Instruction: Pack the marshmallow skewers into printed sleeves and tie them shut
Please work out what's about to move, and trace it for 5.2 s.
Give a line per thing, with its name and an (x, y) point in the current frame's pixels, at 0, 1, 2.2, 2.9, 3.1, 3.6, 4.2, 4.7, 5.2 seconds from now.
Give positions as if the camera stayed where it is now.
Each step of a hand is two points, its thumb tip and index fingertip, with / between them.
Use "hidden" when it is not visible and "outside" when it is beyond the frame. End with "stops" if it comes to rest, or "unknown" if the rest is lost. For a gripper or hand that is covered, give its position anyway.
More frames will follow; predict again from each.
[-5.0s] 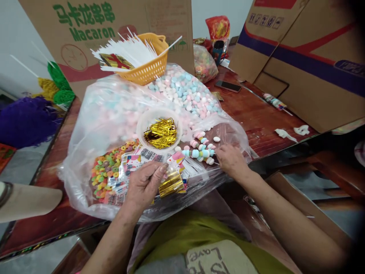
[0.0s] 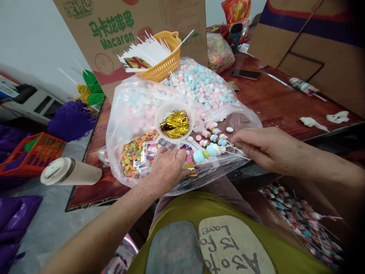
pastel marshmallow skewer: (209, 152) (195, 158) (176, 158) (175, 152) (173, 146) (172, 149) (174, 152) (183, 150) (183, 158)
clear printed sleeve: (184, 161) (186, 160) (157, 139) (164, 143) (164, 141) (161, 145) (159, 144) (167, 146) (172, 159)
left hand: (193, 169)/(182, 161) (188, 175)/(187, 156) (157, 123)/(166, 121) (150, 127)/(169, 134) (159, 130)/(175, 139) (149, 127)/(160, 132) (151, 131)/(164, 135) (166, 156)/(160, 143) (175, 163)/(172, 159)
right hand: (236, 147)/(235, 154) (225, 156)/(224, 161) (188, 171)/(190, 182) (187, 165)/(188, 172) (185, 159)/(188, 168) (191, 162)/(190, 167) (190, 164)/(190, 170) (203, 159)/(196, 157) (204, 161)/(203, 165)

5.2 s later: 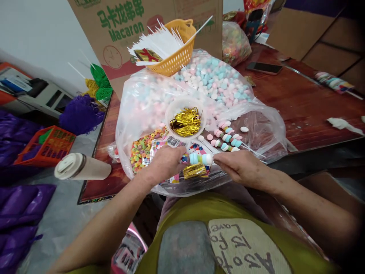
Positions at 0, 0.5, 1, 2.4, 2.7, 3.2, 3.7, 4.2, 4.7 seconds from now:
pastel marshmallow skewer: (196, 159) (196, 163) (197, 164) (200, 165) (198, 165) (200, 172) (199, 167) (201, 162) (202, 168)
clear printed sleeve: (184, 159) (187, 163) hidden (186, 163) (187, 164) (187, 166) (187, 168) (185, 161) (188, 168)
left hand: (186, 164)/(183, 160) (199, 175)/(190, 161) (201, 174)/(196, 164) (191, 170)/(191, 165) (197, 175)/(191, 171) (205, 188)/(201, 179) (192, 186)/(190, 178) (185, 163)/(181, 160) (197, 182)/(199, 166)
right hand: (220, 164)/(217, 167) (221, 165)/(220, 170) (219, 167)/(213, 168) (229, 169)/(224, 173) (225, 166)/(221, 169) (216, 171)/(212, 174) (223, 167)/(219, 169) (225, 169)/(229, 174) (229, 168)/(225, 171)

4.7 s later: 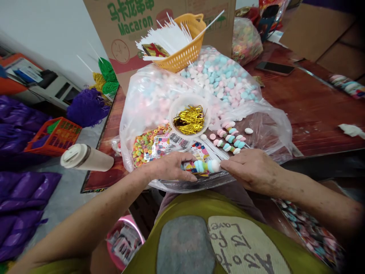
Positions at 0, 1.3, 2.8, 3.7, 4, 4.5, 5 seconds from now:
pastel marshmallow skewer: (202, 166) (202, 166) (194, 154) (203, 156) (200, 162) (201, 156) (204, 160)
clear printed sleeve: (189, 165) (188, 164) (193, 154) (192, 158) (190, 164) (188, 157) (186, 166)
left hand: (197, 180)/(200, 165) (195, 178)/(192, 173) (195, 164)/(189, 161) (201, 175)/(195, 161) (195, 179)/(196, 163) (191, 169)/(190, 149) (187, 182)/(190, 177)
right hand: (230, 168)/(226, 171) (230, 168)/(222, 169) (200, 153)/(201, 158) (231, 151)/(227, 155) (226, 157)/(226, 161) (231, 153)/(227, 158) (236, 155)/(233, 157)

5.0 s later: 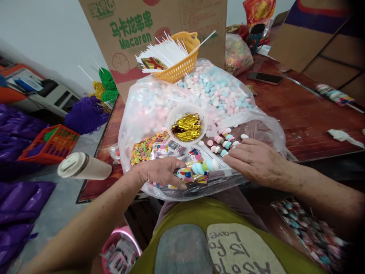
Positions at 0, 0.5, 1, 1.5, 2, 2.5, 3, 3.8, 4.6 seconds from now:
pastel marshmallow skewer: (202, 167) (200, 168) (196, 168) (198, 165) (202, 166) (201, 176) (203, 178) (198, 163) (200, 150)
clear printed sleeve: (185, 174) (188, 168) (190, 170) (188, 164) (189, 167) (194, 177) (178, 189) (190, 162) (189, 146)
left hand: (186, 189)/(189, 184) (198, 179)/(189, 173) (199, 184)/(199, 160) (188, 168)/(185, 163) (199, 183)/(189, 171) (206, 188)/(198, 184) (219, 204)/(213, 191) (188, 173)/(185, 167) (181, 146)/(176, 149)
right hand: (232, 161)/(230, 164) (232, 166)/(227, 171) (218, 167)/(217, 169) (227, 167)/(226, 172) (232, 166)/(229, 172) (223, 175)/(224, 177) (225, 176)/(224, 177) (228, 168)/(223, 172) (214, 162)/(215, 169)

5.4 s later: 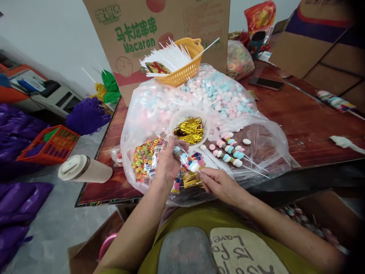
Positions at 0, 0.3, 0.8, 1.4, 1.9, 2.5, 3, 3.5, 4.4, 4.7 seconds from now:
pastel marshmallow skewer: (188, 159) (190, 162) (194, 163) (199, 168) (197, 174) (200, 160) (198, 159) (193, 162) (193, 169) hidden
clear printed sleeve: (181, 154) (186, 159) (191, 163) (197, 168) (194, 175) (197, 164) (196, 163) (191, 163) (189, 168) hidden
left hand: (176, 135)/(180, 140) (180, 139)/(188, 149) (194, 176)/(191, 159) (201, 175)/(197, 167) (194, 194)/(190, 177) (205, 170)/(200, 166) (199, 168)/(192, 164) (188, 170)/(186, 167) (191, 172)/(189, 166) (213, 179)/(206, 175)
right hand: (198, 175)/(204, 187) (194, 174)/(199, 186) (213, 164)/(208, 165) (220, 171)/(213, 173) (232, 172)/(229, 177) (207, 164)/(206, 168) (207, 161)/(207, 166) (208, 168)/(213, 173) (221, 180)/(229, 189) (220, 177)/(219, 182)

